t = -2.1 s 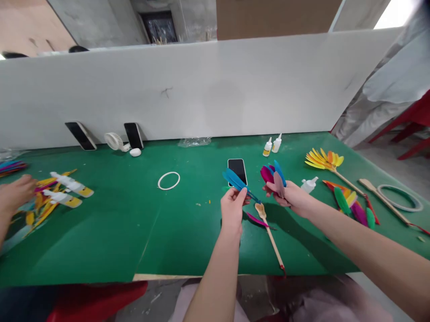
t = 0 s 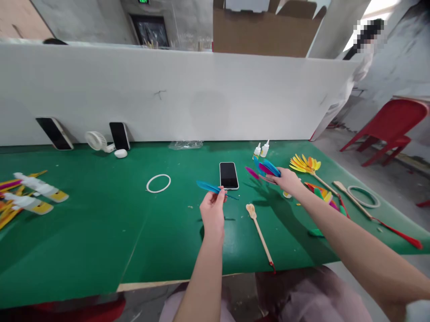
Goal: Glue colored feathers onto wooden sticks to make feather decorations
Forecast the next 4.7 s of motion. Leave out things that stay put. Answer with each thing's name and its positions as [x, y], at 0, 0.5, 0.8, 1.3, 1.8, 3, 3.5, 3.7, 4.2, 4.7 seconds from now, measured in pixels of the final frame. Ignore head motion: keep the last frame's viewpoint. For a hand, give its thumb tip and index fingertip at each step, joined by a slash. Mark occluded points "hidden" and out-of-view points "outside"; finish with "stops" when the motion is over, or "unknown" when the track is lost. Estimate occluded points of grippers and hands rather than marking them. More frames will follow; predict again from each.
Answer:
bunch of blue and magenta feathers: [267, 170] [253, 174] [245, 175] [238, 179] [232, 183] [236, 183] [223, 183] [233, 184] [244, 183] [250, 185]
blue feather: [210, 188] [229, 191] [239, 196] [238, 197] [234, 197] [232, 200] [222, 199] [233, 201] [242, 201] [248, 203]
blue feather: hidden hidden hidden [251, 178] [258, 176] [263, 181] [289, 178] [252, 179] [261, 186] [263, 184]
magenta feather: [253, 173] hidden hidden hidden hidden hidden [257, 188] stops
left hand: [223, 189]/[222, 187] [238, 198]/[238, 199] [251, 199]/[249, 201] [251, 199]/[249, 202] [247, 199]/[245, 198] [251, 200]/[243, 209] [243, 196]/[242, 201] [252, 199]/[248, 207] [253, 203]/[254, 211] [256, 204]/[260, 209]
right hand: [265, 177]/[270, 177] [256, 169]/[242, 177] [247, 175]/[234, 181] [248, 198]/[249, 197] [248, 197]/[249, 194] [245, 200]/[248, 197] [266, 183]/[257, 191] [251, 195]/[249, 199] [249, 199]/[250, 204] [254, 197]/[255, 205]

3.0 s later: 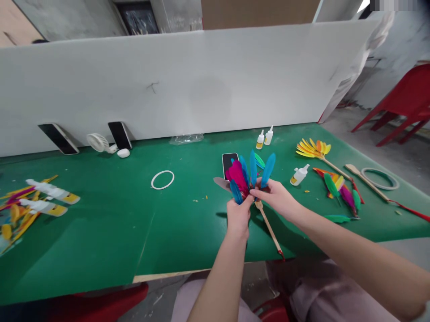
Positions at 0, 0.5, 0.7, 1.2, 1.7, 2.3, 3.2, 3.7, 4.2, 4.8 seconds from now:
bunch of blue and magenta feathers: [239, 174] [226, 174] [236, 176] [248, 174] [254, 175] [277, 178] [294, 171] [291, 171] [264, 158] [256, 157]
blue feather: [236, 191] [225, 191] [237, 193] [247, 192] [253, 193] [271, 198] [288, 186] [279, 191] [231, 170] [228, 172]
blue feather: [267, 170] [296, 165] [256, 168] [266, 175] [268, 173] [295, 178] [312, 175] [303, 175] hidden hidden
left hand: [255, 191]/[248, 200] [247, 187]/[247, 192] [256, 190]/[253, 198] [258, 194]/[259, 202] [262, 195]/[266, 199] [281, 198]/[284, 208] [289, 193]/[297, 197] [294, 196]/[295, 205] [239, 174]/[239, 174] [237, 173]/[240, 176]
right hand: [250, 191]/[252, 187] [271, 172]/[262, 180] [255, 186]/[254, 190] [254, 189]/[255, 195] [259, 187]/[261, 195] [275, 194]/[280, 202] [295, 185]/[295, 196] [285, 190]/[286, 196] [266, 168]/[268, 168] [260, 168]/[261, 164]

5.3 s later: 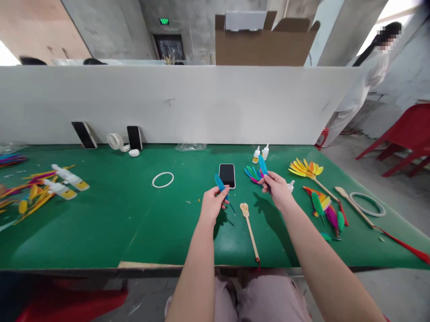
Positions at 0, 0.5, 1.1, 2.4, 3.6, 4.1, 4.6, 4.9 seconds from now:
blue feather: [221, 185] [229, 189] [231, 192] [243, 192] [226, 195] [227, 196] [226, 202] [232, 204]
blue feather: [263, 167] [257, 182] [259, 189] [249, 191] [260, 190] [258, 191] [258, 194] [257, 195]
left hand: [229, 188]/[229, 186] [234, 191]/[236, 192] [236, 196]/[235, 190] [248, 196]/[247, 198] [232, 197]/[228, 193] [232, 198]/[229, 193] [229, 203]/[221, 188] [238, 208]/[239, 205]
right hand: [262, 172]/[258, 174] [252, 190]/[253, 192] [252, 195]/[254, 198] [248, 198]/[250, 198] [254, 194]/[257, 189] [253, 196]/[255, 189] [254, 200]/[254, 185] [254, 201]/[253, 203]

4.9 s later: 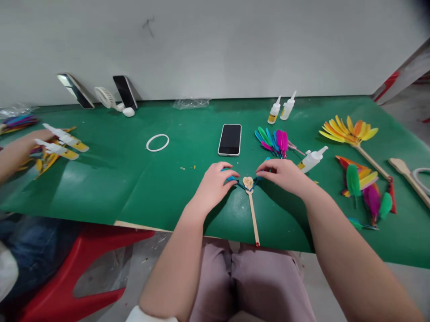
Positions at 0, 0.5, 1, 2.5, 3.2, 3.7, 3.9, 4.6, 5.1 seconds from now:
blue feather: [230, 175] [223, 171] [212, 180] stops
blue feather: [265, 165] [265, 165] [268, 165] [270, 167] [267, 167] [275, 168] stops
left hand: [237, 180]/[239, 176] [244, 187]/[246, 187] [242, 188]/[247, 191] stops
right hand: [259, 173]/[258, 175] [254, 186]/[253, 188] [253, 186]/[255, 188] [253, 189]/[258, 190] [254, 191]/[255, 193] stops

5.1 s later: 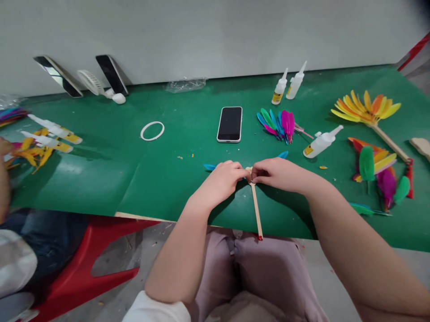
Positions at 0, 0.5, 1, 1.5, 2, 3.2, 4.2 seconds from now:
right hand: [255, 179]/[255, 182] [254, 179]/[255, 181] [253, 180]/[256, 180] [258, 167]/[255, 172] [254, 179]/[254, 183] stops

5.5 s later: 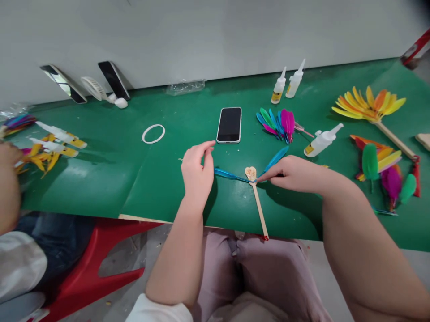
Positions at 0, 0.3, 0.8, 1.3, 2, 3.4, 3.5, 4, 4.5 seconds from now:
blue feather: [225, 174] [225, 174] [225, 174] [221, 173] [221, 173] [215, 172] [214, 172] [213, 170] [213, 168]
blue feather: [276, 159] [273, 159] [273, 159] [273, 159] [273, 159] [278, 152] stops
left hand: [209, 150]/[214, 143] [251, 189]/[256, 184] [233, 192]/[238, 186] [219, 169]/[213, 151] [218, 168]/[216, 154] [247, 186]/[250, 181] [247, 186]/[251, 181] [248, 182]/[251, 180] [248, 180]/[251, 180]
right hand: [274, 179]/[257, 184] [285, 150]/[269, 151] [270, 189]/[258, 179] [260, 196]/[251, 188] [259, 196]/[249, 187] [257, 176]/[256, 179] stops

